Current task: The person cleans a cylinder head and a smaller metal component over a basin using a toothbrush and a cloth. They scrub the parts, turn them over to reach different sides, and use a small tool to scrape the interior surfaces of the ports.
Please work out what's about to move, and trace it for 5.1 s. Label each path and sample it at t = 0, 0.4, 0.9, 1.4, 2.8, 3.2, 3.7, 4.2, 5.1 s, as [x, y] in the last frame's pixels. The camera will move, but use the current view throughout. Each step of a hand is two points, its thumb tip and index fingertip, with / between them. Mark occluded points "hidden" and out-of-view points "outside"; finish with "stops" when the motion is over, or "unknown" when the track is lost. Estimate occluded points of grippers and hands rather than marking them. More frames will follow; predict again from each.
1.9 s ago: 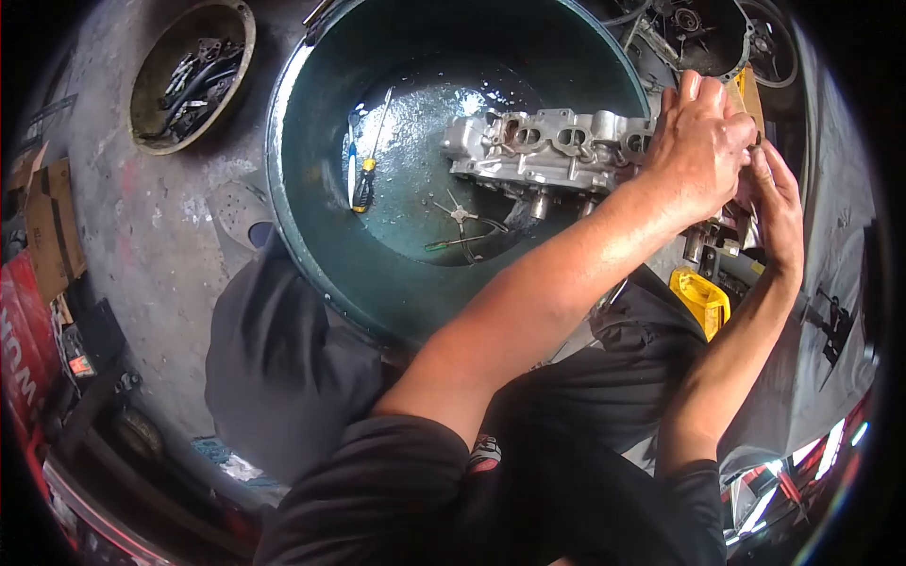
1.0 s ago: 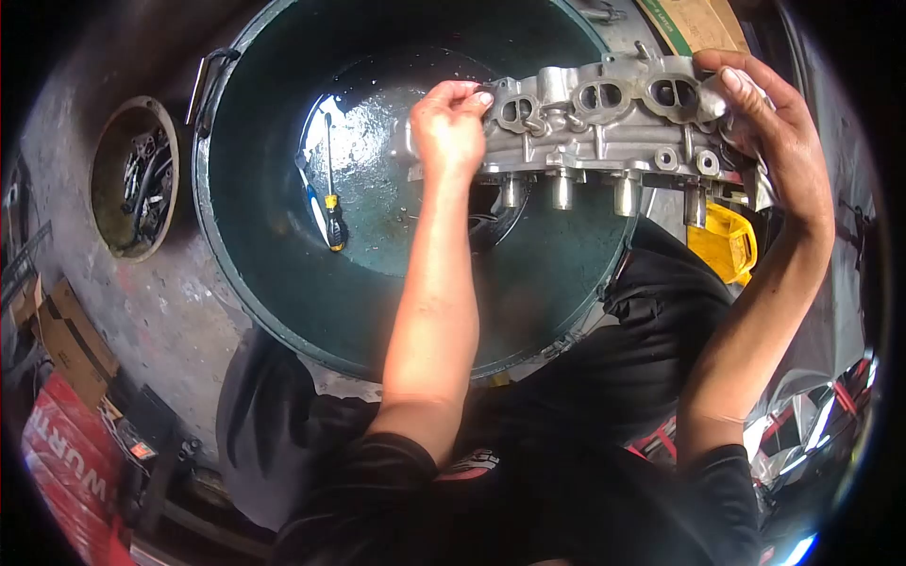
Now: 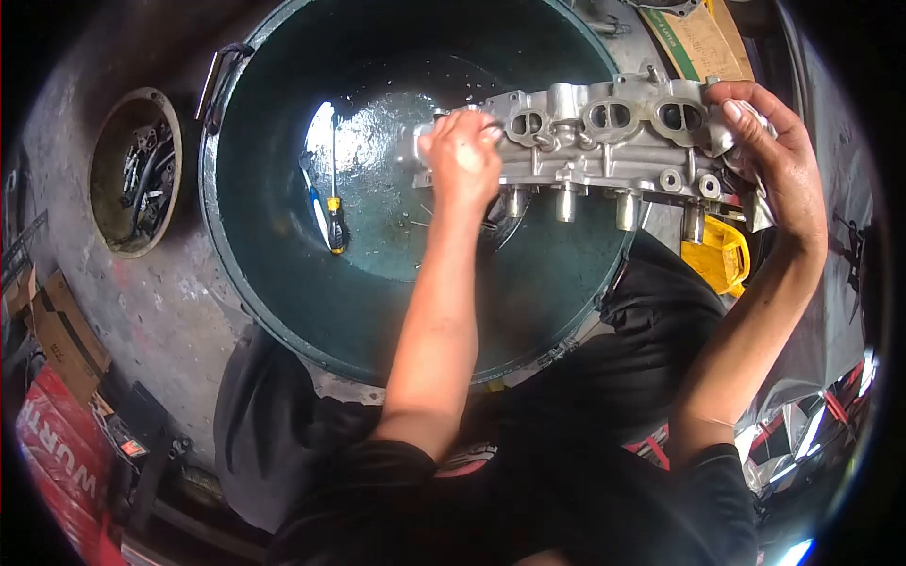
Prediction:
small dark scraping piece: [497, 126] [501, 107] [503, 116] [507, 107] [528, 79] [529, 125] [528, 125] [525, 122] [518, 117]
left hand: [494, 125]/[488, 117] [497, 111]/[501, 99] [500, 116]/[508, 107] [508, 109]/[517, 100] [523, 88]/[512, 79] [529, 129]/[524, 118] [518, 132]/[507, 131] [510, 138]/[502, 145] [514, 122]/[515, 114]

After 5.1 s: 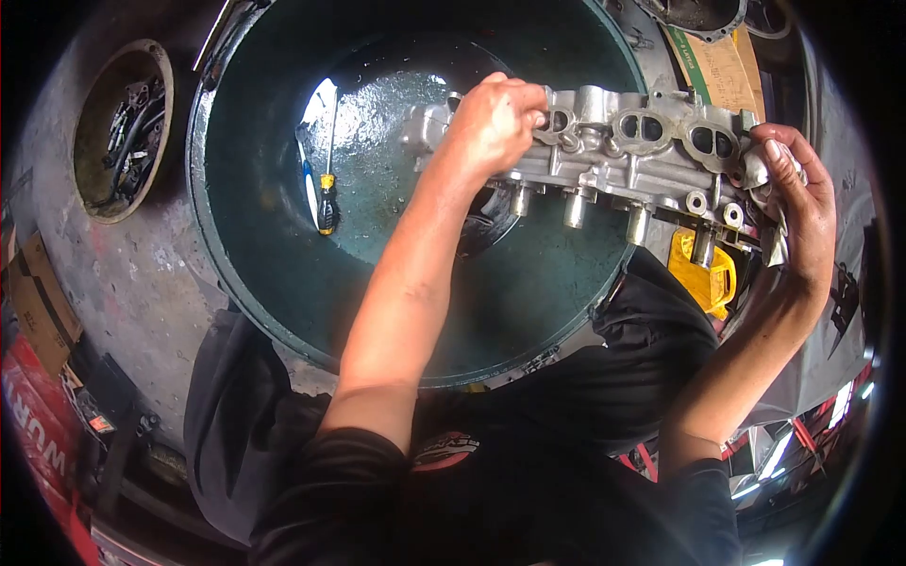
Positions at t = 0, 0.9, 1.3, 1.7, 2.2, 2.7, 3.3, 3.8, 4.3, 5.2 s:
silver aluminium cylinder head: [609, 150] [607, 149] [608, 152] [606, 152] [613, 155] [610, 163] [626, 188] [625, 235] stops
crumpled white cloth: [762, 183] [759, 185] [760, 186] [760, 186] [760, 192] [756, 209] [750, 224] [729, 277] [731, 277] [730, 285]
small dark scraping piece: [544, 115] [544, 137] [549, 132] [553, 140] [541, 138] hidden hidden [529, 197] hidden hidden
left hand: [538, 119]/[540, 112] [544, 145]/[546, 133] [548, 132]/[548, 128] [547, 136]/[543, 135] [546, 148]/[544, 141] [550, 153]/[549, 148] [559, 189]/[552, 181] [532, 207]/[524, 193] [533, 198]/[528, 196] [531, 203]/[530, 200]
right hand: [766, 143]/[754, 137] [766, 148]/[753, 142] [766, 147]/[753, 140] [768, 150]/[754, 141] [765, 157]/[753, 148] [765, 185]/[756, 173] [762, 212]/[753, 190] [739, 262]/[741, 244] [737, 265]/[743, 247] [732, 276]/[739, 257]

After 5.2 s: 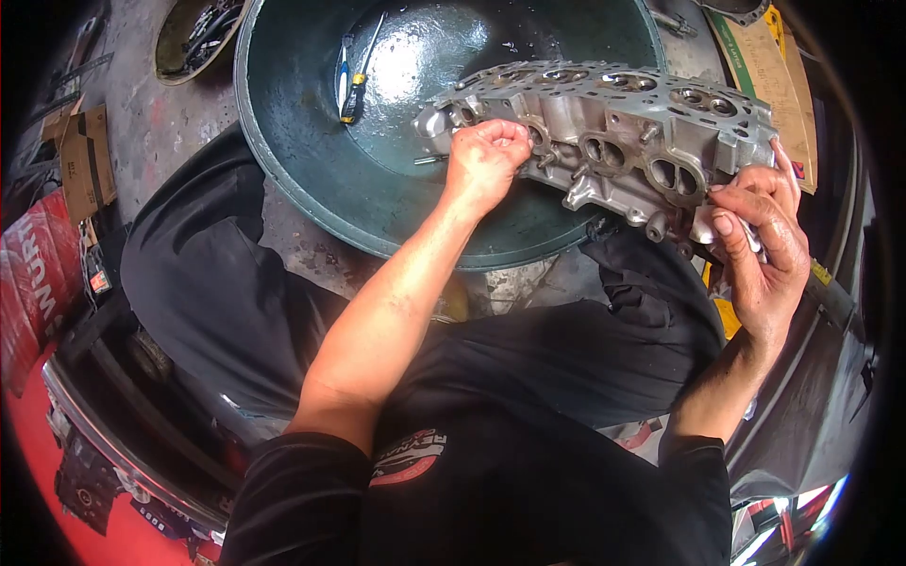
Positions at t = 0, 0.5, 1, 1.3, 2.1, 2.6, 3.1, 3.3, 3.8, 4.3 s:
silver aluminium cylinder head: [592, 144] [594, 134] [595, 122] [598, 124] [600, 117] [605, 112] [643, 53] [626, 62] [611, 80] [624, 85]
crumpled white cloth: [708, 226] [719, 213] [728, 192] [734, 188] [739, 180] [739, 177] [749, 141] [750, 139] [753, 122] [756, 119]
left hand: [527, 142]/[528, 142] [529, 134]/[530, 133] [533, 127]/[532, 128] [525, 135]/[522, 135] [513, 121]/[516, 97] [385, 85]/[362, 72] [523, 4]/[520, 6] [536, 26]/[538, 25] [406, 75]/[397, 75] [522, 70]/[508, 58]
right hand: [710, 216]/[719, 195] [724, 200]/[729, 180] [739, 176]/[738, 159] [744, 171]/[743, 153] [749, 163]/[749, 147] [748, 162]/[750, 147] [750, 144]/[757, 129] [762, 135]/[762, 128] [762, 92]/[750, 80] [759, 83]/[746, 74]

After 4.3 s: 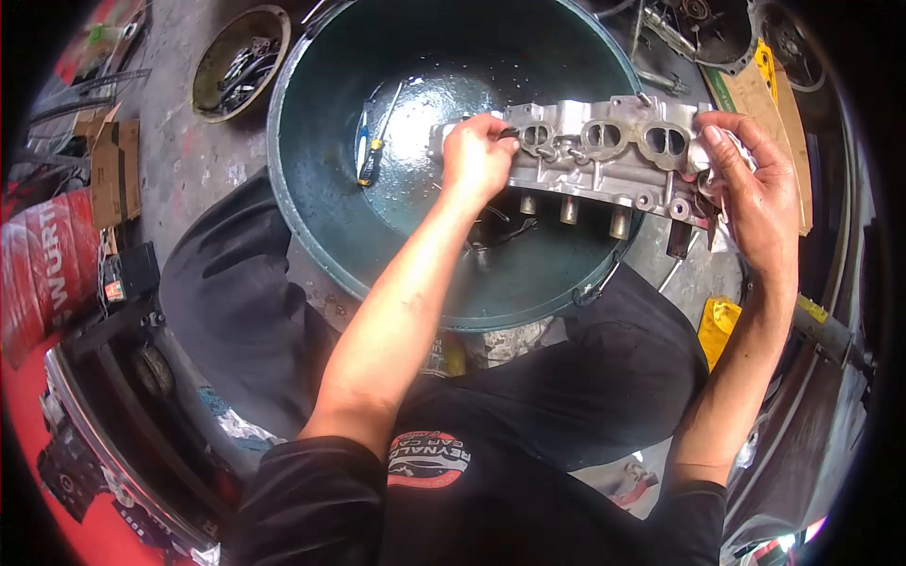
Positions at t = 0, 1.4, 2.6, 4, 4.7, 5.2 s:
silver aluminium cylinder head: [583, 156] [576, 157] [578, 180] [524, 243] [532, 247] [518, 232]
crumpled white cloth: [708, 167] [708, 165] [751, 179] [782, 141] [545, 314] [548, 301]
small dark scraping piece: [508, 134] [495, 141] hidden [398, 163] hidden hidden
left hand: [509, 143]/[498, 131] [481, 142]/[484, 135] [453, 145]/[447, 145] [412, 158]/[411, 159] [399, 152]/[389, 148] [418, 130]/[418, 130]
right hand: [708, 131]/[700, 125] [715, 129]/[709, 121] [722, 151]/[764, 155] [763, 123]/[770, 129] [507, 314]/[544, 283] [513, 304]/[542, 275]

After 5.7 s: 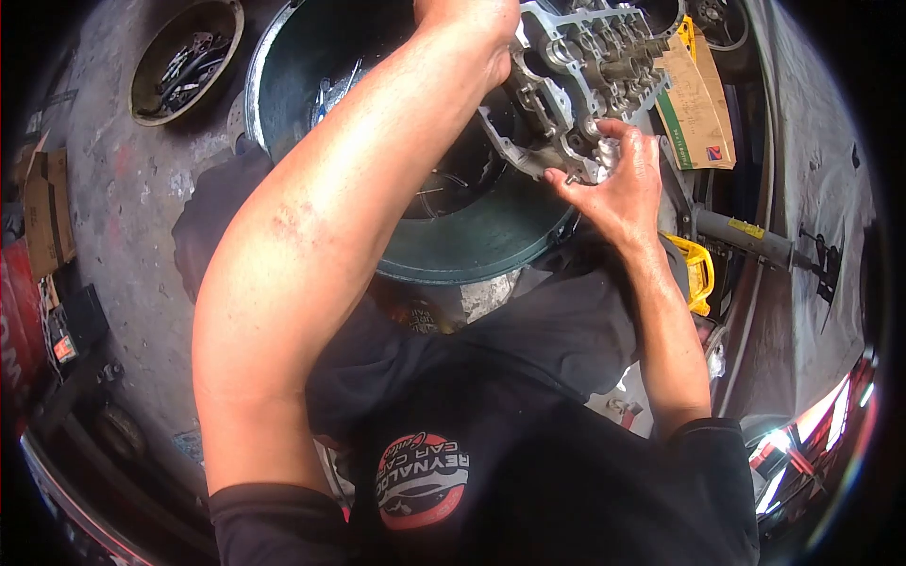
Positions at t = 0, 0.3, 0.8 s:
left hand: outside outside outside/[497, 1]

